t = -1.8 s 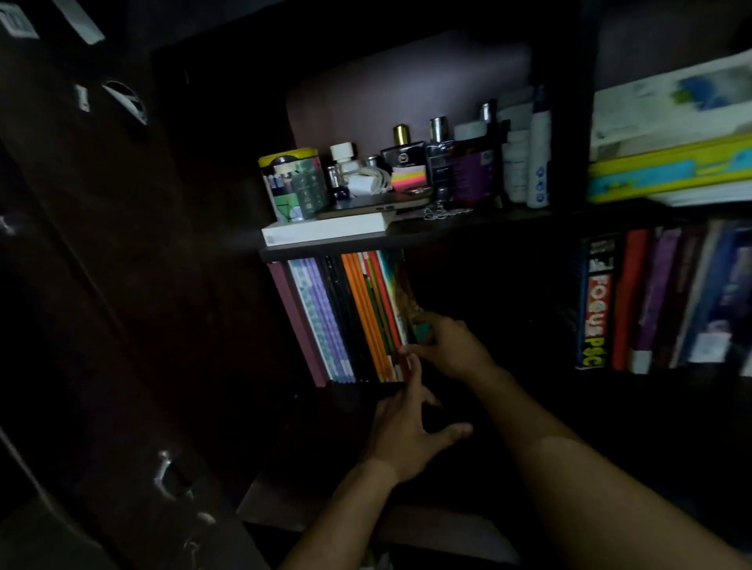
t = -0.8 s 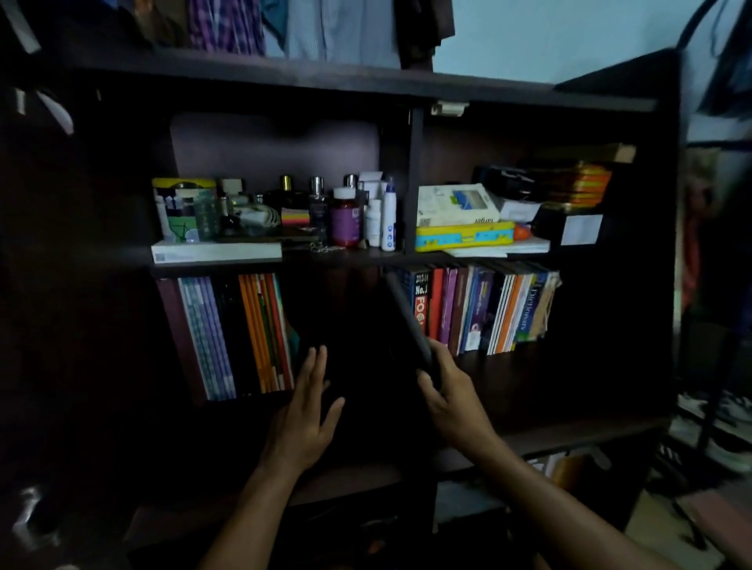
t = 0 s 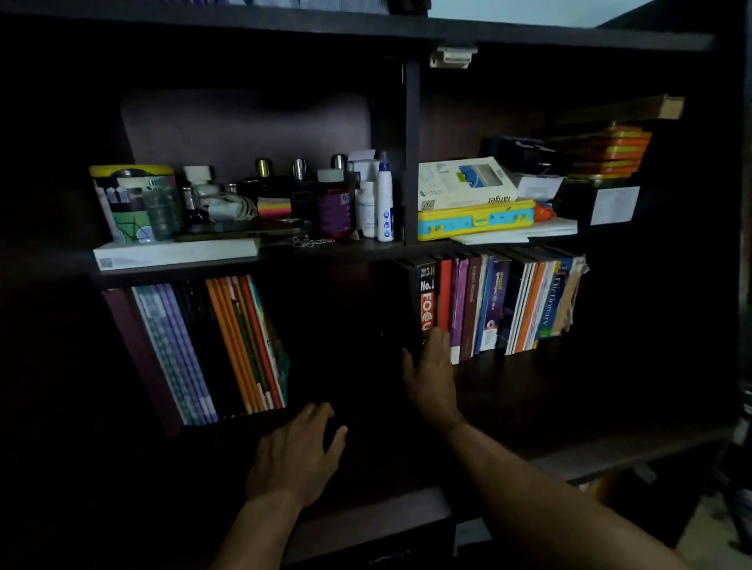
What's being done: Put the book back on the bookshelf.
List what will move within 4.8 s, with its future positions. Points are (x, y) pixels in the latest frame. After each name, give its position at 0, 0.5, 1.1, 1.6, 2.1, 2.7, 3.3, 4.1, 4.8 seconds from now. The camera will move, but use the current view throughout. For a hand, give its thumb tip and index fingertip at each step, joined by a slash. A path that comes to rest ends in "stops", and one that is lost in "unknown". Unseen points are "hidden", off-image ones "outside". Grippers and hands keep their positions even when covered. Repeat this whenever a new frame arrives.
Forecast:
black Malayalam dictionary with yellow flower: hidden hidden hidden hidden hidden outside outside (516, 362) (490, 334)
yellow Abbott book: hidden hidden hidden hidden outside outside outside (411, 428) (412, 446)
left hand: (343, 421)/(335, 409) (339, 419)/(331, 426) (338, 421)/(331, 428) (348, 426)/(341, 417) outside outside outside (387, 399)/(360, 381) (390, 407)/(384, 408)
right hand: (402, 353)/(418, 330) (400, 341)/(418, 344) (388, 342)/(401, 352) (436, 396)/(452, 408) outside outside outside (530, 363)/(534, 353) (496, 360)/(504, 347)

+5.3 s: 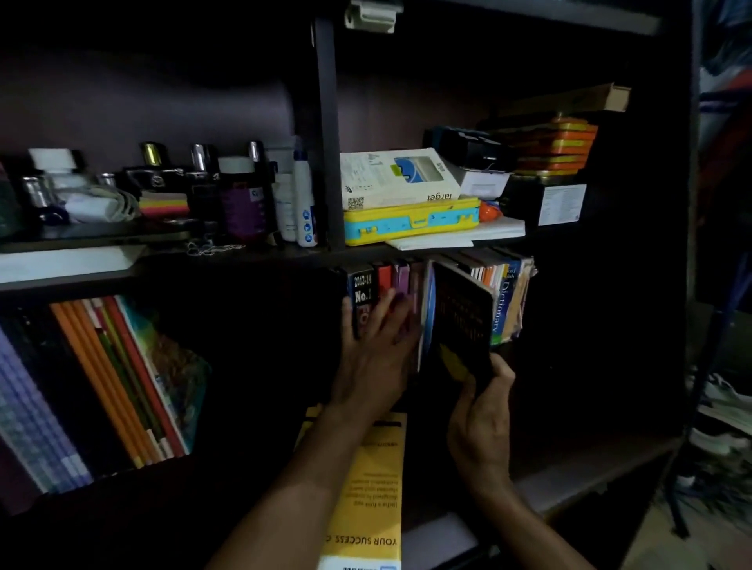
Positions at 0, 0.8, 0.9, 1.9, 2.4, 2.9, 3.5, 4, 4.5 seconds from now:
black Malayalam dictionary with yellow flower: (461, 331) (431, 331) (427, 334) (365, 321) (356, 331) stops
yellow Abbott book: (370, 488) (370, 488) (370, 488) (370, 488) (356, 481) (339, 499) (317, 437) (431, 329) (389, 335)
left hand: (407, 366)/(417, 325) (357, 364)/(374, 303) (352, 363)/(367, 301) (355, 359)/(359, 307) (366, 344)/(360, 318) (355, 357)/(334, 357) (306, 374)/(308, 356) (311, 378)/(318, 373) (325, 391)/(324, 385)
right hand: (471, 380)/(481, 354) (425, 394)/(441, 363) (424, 395)/(439, 367) (372, 355)/(371, 330) (364, 448)/(379, 414) (379, 431)/(384, 396) (366, 441)/(361, 387) (435, 382)/(431, 395) (409, 384)/(409, 372)

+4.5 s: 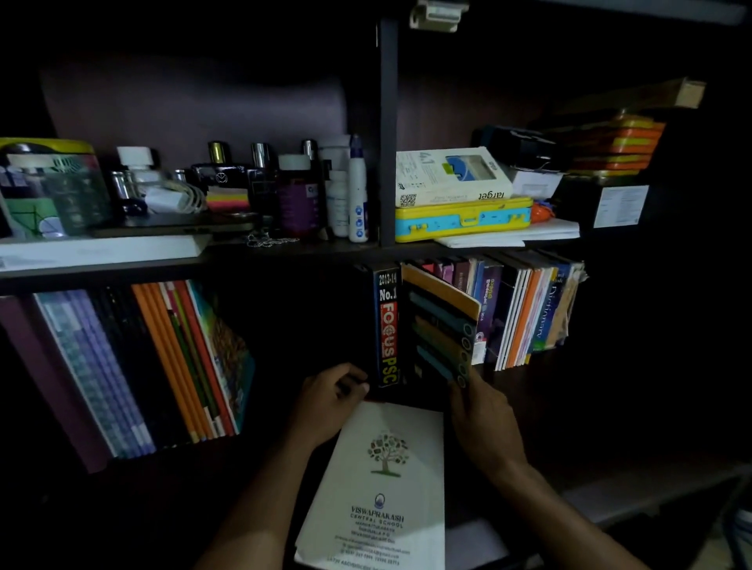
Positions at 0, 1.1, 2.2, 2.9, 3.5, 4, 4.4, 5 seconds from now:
yellow Abbott book: (441, 329) (401, 323) (410, 326) stops
white school book with tree logo: (378, 488) (378, 488) (374, 491) (404, 447) (456, 347) (461, 360) (444, 353) (424, 328)
left hand: (366, 383)/(365, 378) (366, 373)/(342, 313) (386, 436)/(377, 391) (398, 374)/(379, 351) (370, 370)/(351, 323) (373, 376)/(344, 321) (361, 425)/(343, 333) (371, 391)/(347, 330)
right hand: (451, 382)/(450, 371) (402, 357)/(397, 327) (423, 414)/(427, 394) (458, 399)/(446, 388) (489, 344)/(495, 333) (475, 379)/(489, 339) (448, 371)/(458, 325) (411, 352)/(429, 332)

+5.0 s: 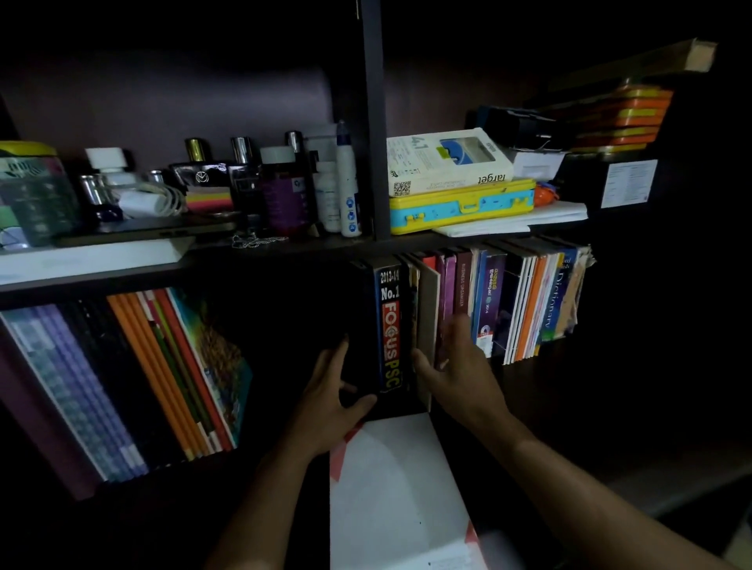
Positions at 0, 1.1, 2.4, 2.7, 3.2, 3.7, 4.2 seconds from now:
white book with red corners: (397, 496) (419, 417) (458, 347) (464, 351) (460, 353) (440, 323) (423, 316)
left hand: (375, 395)/(345, 331) (358, 355)/(352, 340) (372, 373)/(352, 330) stops
right hand: (415, 351)/(432, 329) (446, 389)/(442, 374) (483, 351)/(482, 325) (488, 355)/(490, 333) (488, 353)/(490, 331) (455, 326)/(460, 310) (415, 373)/(413, 357)

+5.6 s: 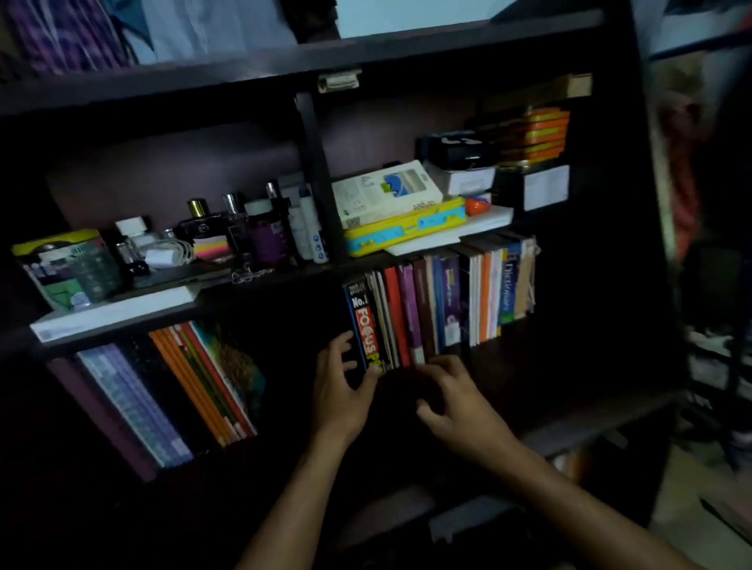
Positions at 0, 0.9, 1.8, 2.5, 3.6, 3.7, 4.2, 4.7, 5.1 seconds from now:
cream mathematics textbook: hidden outside (279, 417) (256, 357) (250, 363) stops
left hand: (375, 369)/(355, 336) outside (302, 456)/(261, 418) (273, 372)/(242, 350) (426, 414)/(394, 388) (542, 423)/(507, 386) outside outside outside
right hand: (416, 405)/(413, 368) outside (300, 494)/(296, 437) (279, 383)/(274, 384) (417, 453)/(413, 400) (524, 455)/(518, 403) outside outside outside

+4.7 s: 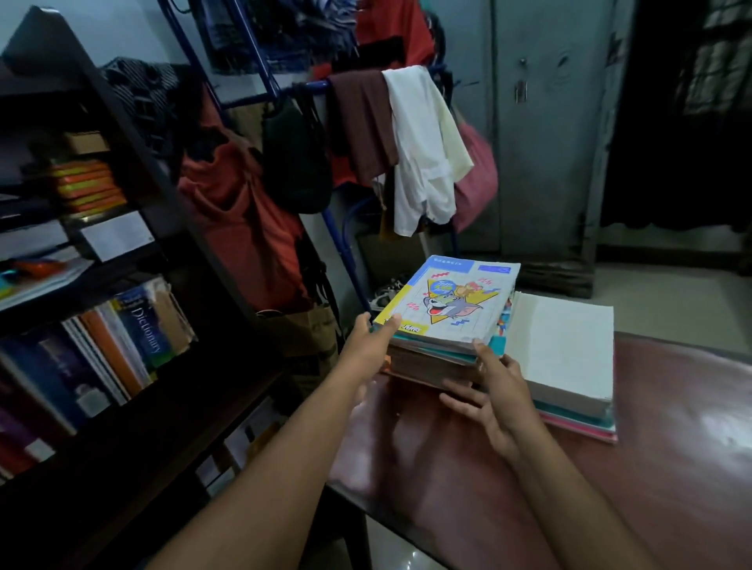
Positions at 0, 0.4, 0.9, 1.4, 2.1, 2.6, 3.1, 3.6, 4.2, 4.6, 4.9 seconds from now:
Tom and Jerry notebook: (450, 301) (451, 308) (335, 437) outside outside outside outside outside outside outside outside
stack of teal Classmate notebooks: (444, 348) (448, 359) (332, 511) outside outside stops
left hand: (399, 312)/(372, 313) (415, 333)/(391, 334) (305, 518)/(292, 462) outside outside outside outside outside outside outside outside
right hand: (471, 343)/(483, 347) (484, 342)/(482, 332) (371, 485)/(375, 450) outside outside outside outside outside outside outside outside

